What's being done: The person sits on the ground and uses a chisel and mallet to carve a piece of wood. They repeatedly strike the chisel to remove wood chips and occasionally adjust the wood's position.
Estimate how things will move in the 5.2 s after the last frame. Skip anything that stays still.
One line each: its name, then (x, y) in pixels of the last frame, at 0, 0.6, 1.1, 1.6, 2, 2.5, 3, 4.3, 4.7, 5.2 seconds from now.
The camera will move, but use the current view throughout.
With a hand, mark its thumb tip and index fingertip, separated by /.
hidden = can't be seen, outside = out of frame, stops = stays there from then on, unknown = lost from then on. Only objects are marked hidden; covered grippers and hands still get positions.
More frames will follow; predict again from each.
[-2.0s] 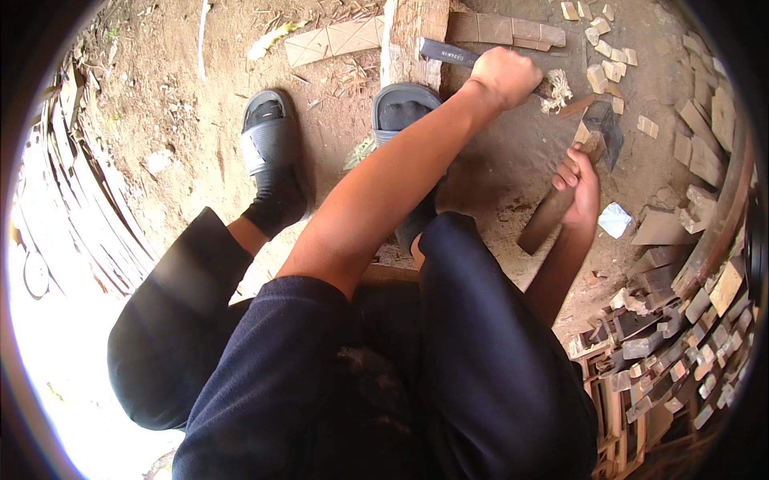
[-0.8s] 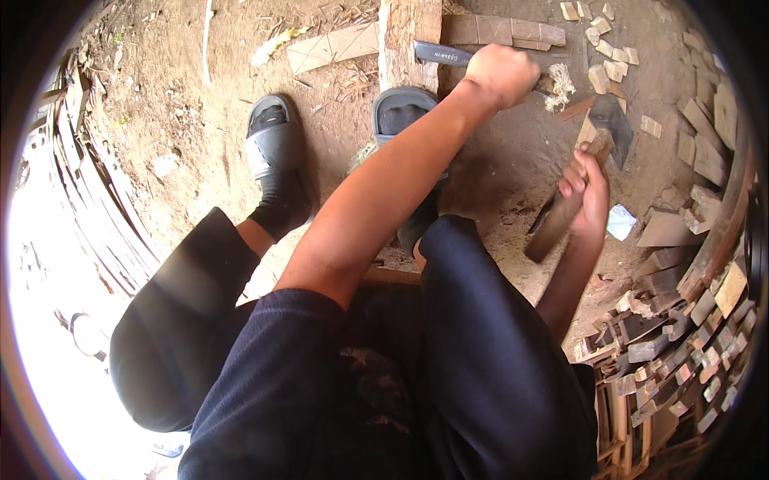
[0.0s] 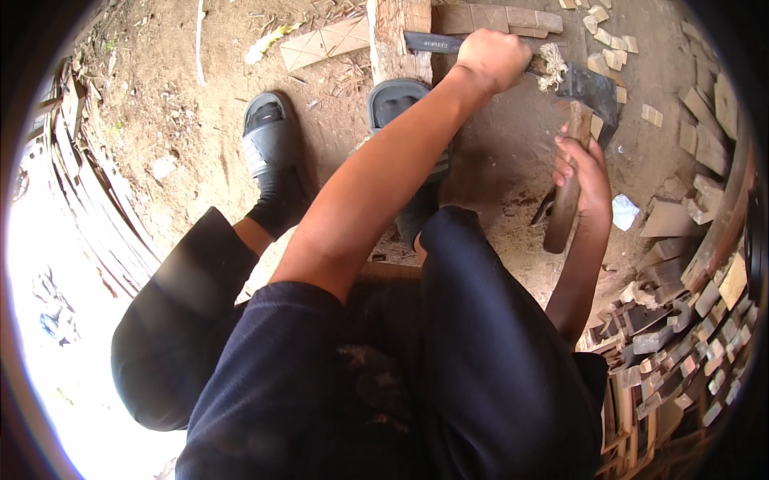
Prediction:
chisel with frayed handle end: (483, 52) (483, 51) (489, 50) (477, 53) (483, 50) (476, 52) (478, 49) (460, 45) (457, 39) (478, 44)
hatchet with wooden handle: (574, 154) (567, 155) (579, 163) (571, 166) (577, 163) (564, 167) (557, 164) (550, 159) (556, 155) (593, 170)
left hand: (509, 70)/(507, 65) (511, 63)/(509, 61) (512, 63)/(512, 63) (505, 69)/(502, 66) (507, 64)/(503, 60) (502, 66)/(500, 64) (502, 63)/(500, 62) (490, 57)/(490, 56) (491, 51)/(489, 49) (514, 61)/(508, 53)
right hand: (561, 137)/(563, 131) (557, 135)/(562, 129) (572, 134)/(575, 133) (557, 147)/(561, 144) (569, 130)/(572, 130) (552, 142)/(557, 139) (553, 134)/(556, 132) (543, 131)/(547, 128) (543, 129)/(547, 124) (593, 134)/(593, 130)

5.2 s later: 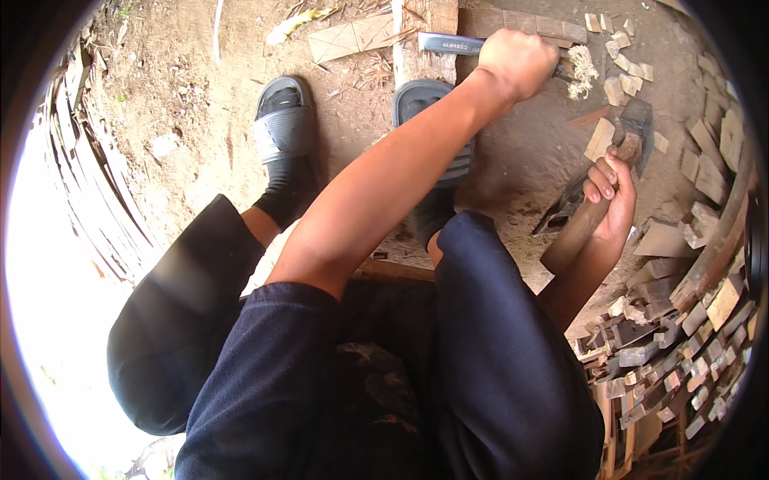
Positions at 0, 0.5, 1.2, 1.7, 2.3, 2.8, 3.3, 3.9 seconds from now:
chisel with frayed handle end: (505, 53) (499, 51) (493, 50) (501, 52) (498, 52) (481, 47) stops
hatchet with wooden handle: (604, 187) (580, 168) (581, 169) (592, 172) (589, 170) (571, 173) (571, 160) (572, 157)
left hand: (538, 74)/(532, 66) (531, 68)/(527, 65) (524, 67)/(523, 64) (525, 66)/(523, 65) (520, 67)/(520, 66) (517, 59)/(516, 59) (514, 62)/(514, 61) (512, 65)/(510, 62)
right hand: (608, 154)/(607, 150) (578, 144)/(583, 140) (574, 141)/(578, 138) (591, 134)/(592, 134) (580, 136)/(583, 135) (565, 145)/(570, 146) (564, 132)/(566, 132) (561, 133)/(563, 135)

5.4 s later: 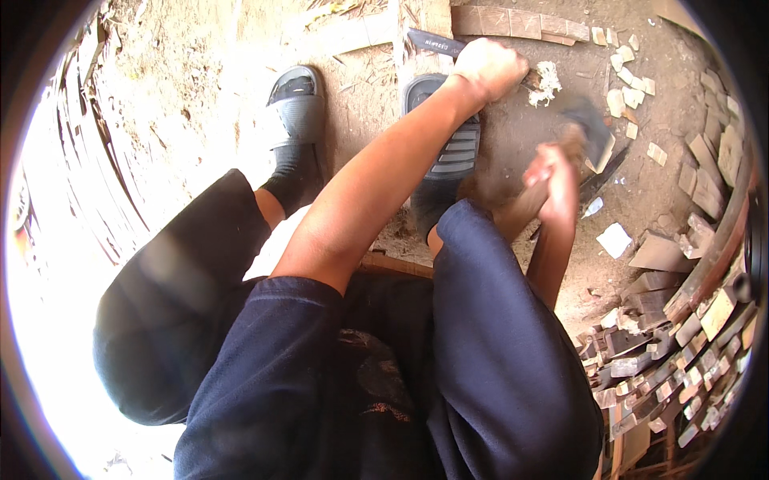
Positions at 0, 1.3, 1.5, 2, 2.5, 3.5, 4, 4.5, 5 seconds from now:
chisel with frayed handle end: (479, 59) (475, 53) (465, 48) (452, 47) (363, 12) outside outside outside (378, 2)
hatchet with wooden handle: (549, 174) (576, 182) (551, 169) (537, 163) (529, 190) (537, 189) stops
thick rough wooden beam: (422, 24) (422, 24) (422, 24) (422, 24) (422, 24) (422, 24) outside outside outside
left hand: (507, 81)/(499, 78) (500, 72)/(496, 69) (493, 63)/(490, 61) (488, 61)/(486, 55) (426, 33)/(395, 34) outside outside outside (414, 12)/(391, 17)
right hand: (540, 149)/(547, 157) (571, 150)/(573, 152) (537, 147)/(541, 143) (529, 142)/(533, 141) (521, 175)/(526, 181) (449, 130)/(475, 101) (442, 124)/(462, 95) (448, 124)/(462, 95) (450, 122)/(464, 94)

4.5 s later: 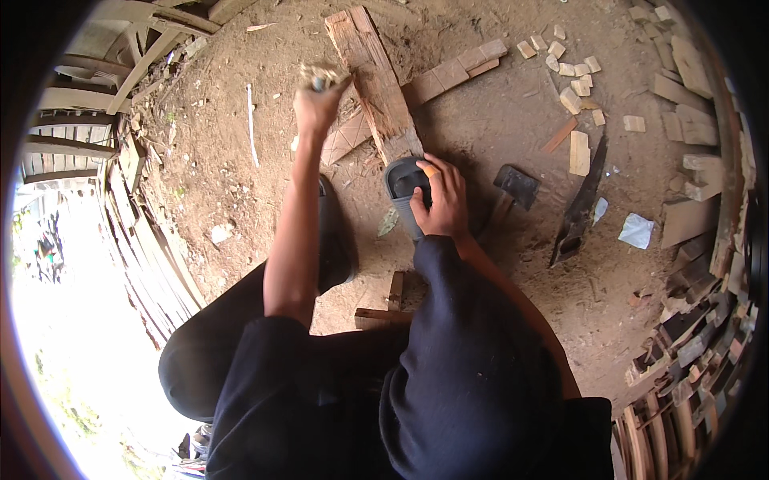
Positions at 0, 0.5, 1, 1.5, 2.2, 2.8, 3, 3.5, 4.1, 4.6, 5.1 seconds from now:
chisel with frayed handle end: (320, 94) (345, 110) (375, 116) (354, 126) (370, 144) (339, 157) (325, 141) (403, 63) (467, 74) (455, 58) (449, 54)
hatchet with wooden handle: (505, 206) (505, 206) (505, 206) (505, 206) (505, 206) (498, 209) (506, 208) (495, 187) (546, 181) (605, 37) (569, 13)
thick rough wooden beam: (377, 91) (380, 91) (393, 108) stops
left hand: (352, 81)/(337, 93) (372, 109)/(359, 118) (404, 122)/(384, 132) (375, 131)/(350, 126) (389, 145)/(365, 134) (366, 147)/(348, 144) (327, 107)/(332, 116) (423, 7)/(417, 26) (489, 51)/(483, 54) (473, 35)/(470, 36) (460, 29)/(460, 31)
right hand: (423, 188)/(424, 162) (425, 186)/(425, 160) (436, 179)/(438, 154) (473, 211)/(484, 196) (493, 231)/(508, 224) (488, 221)/(512, 213) (504, 227)/(509, 218) (518, 191)/(509, 190) (563, 191)/(561, 181) (545, 1)/outside (507, 0)/outside

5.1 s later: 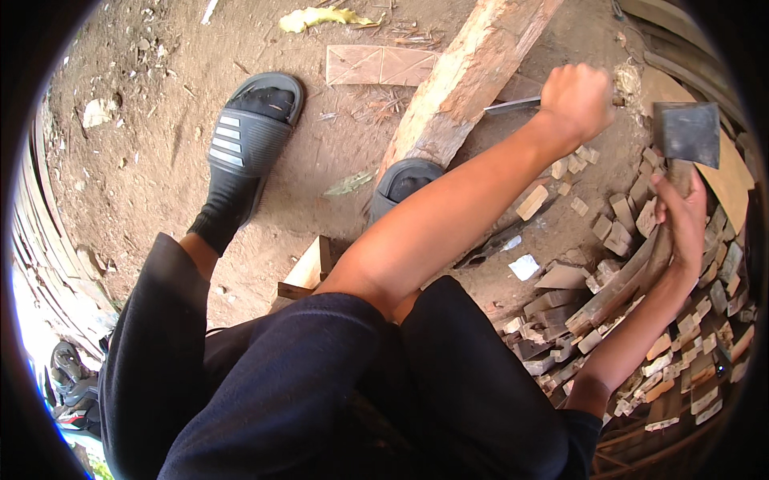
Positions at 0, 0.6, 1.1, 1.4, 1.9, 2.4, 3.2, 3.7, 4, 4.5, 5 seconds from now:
chisel with frayed handle end: (561, 98) (559, 93) (559, 88) (551, 83) (551, 80) (549, 79) (551, 82) (552, 83) (546, 86) (560, 65) (517, 64)
hatchet with wooden handle: (667, 222) (676, 189) (683, 158) (668, 135) (671, 127) (666, 131) (684, 137) (679, 138) (652, 128) (635, 129) (585, 132)
thick rough wooden beam: (464, 84) (464, 84) (464, 84) (464, 84) (464, 84) (464, 84) (464, 84) (464, 84) (464, 84) (484, 78) (469, 83)
left hand: (598, 107)/(591, 101) (592, 95)/(586, 91) (593, 88)/(586, 81) (585, 78)/(577, 71) (582, 73)/(575, 67) (578, 72)/(572, 66) (584, 71)/(574, 64) (582, 76)/(576, 70) (575, 77)/(569, 70) (537, 45)/outside (528, 56)/outside
right hand: (659, 173)/(659, 156) (676, 124)/(674, 109) (678, 107)/(677, 89) (652, 109)/(657, 90) (654, 99)/(654, 85) (651, 104)/(652, 87) (671, 98)/(677, 81) (664, 103)/(666, 88) (635, 113)/(637, 89) (622, 98)/(620, 71) (580, 95)/(579, 73)

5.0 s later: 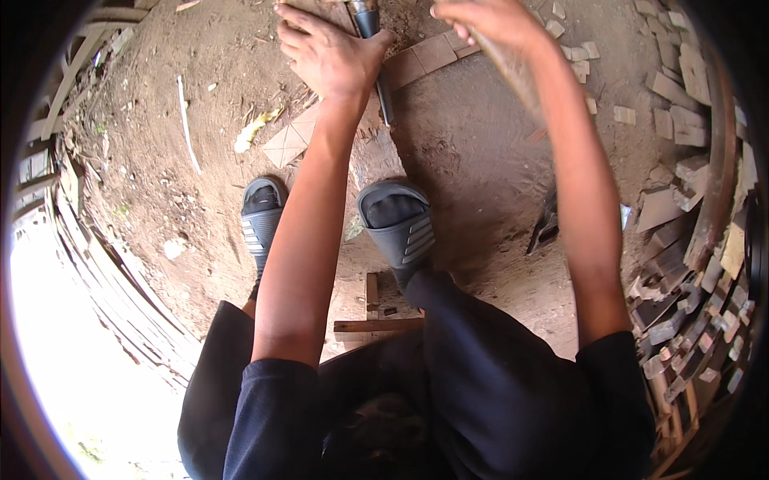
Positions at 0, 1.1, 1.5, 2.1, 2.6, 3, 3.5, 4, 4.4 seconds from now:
chisel with frayed handle end: (374, 48) (370, 64) (332, 101) (357, 143) (265, 138) (272, 166) (293, 149) (277, 106) (319, 162)
hatchet with wooden handle: (487, 36) (473, 179) (471, 181) (490, 155) stops
thick rough wooden beam: (361, 96) (361, 108) (361, 108) (361, 108) (361, 108) (342, 111) (352, 99) (354, 73) (360, 90)
flat wooden slat with scored lines: (399, 68) (399, 68) (399, 68) (399, 68) (399, 68) (399, 68) (338, 101) (337, 72) (339, 73)
left hand: (382, 30)/(288, 3) (394, 19)/(381, 32) (363, 104)/(339, 99) (381, 133)/(362, 124) (278, 129)/(272, 131) (281, 169)/(279, 170) (302, 150)/(293, 155) (286, 107)/(284, 109) (343, 163)/(335, 170)
right hand: (437, 12)/outside (468, 164)/(456, 156) (467, 179)/(446, 172) (583, 272)/(591, 250) (400, 243)/(459, 166) (341, 144)/(408, 92) (337, 90)/(396, 35) (336, 61)/(401, 4) (338, 64)/(411, 19)

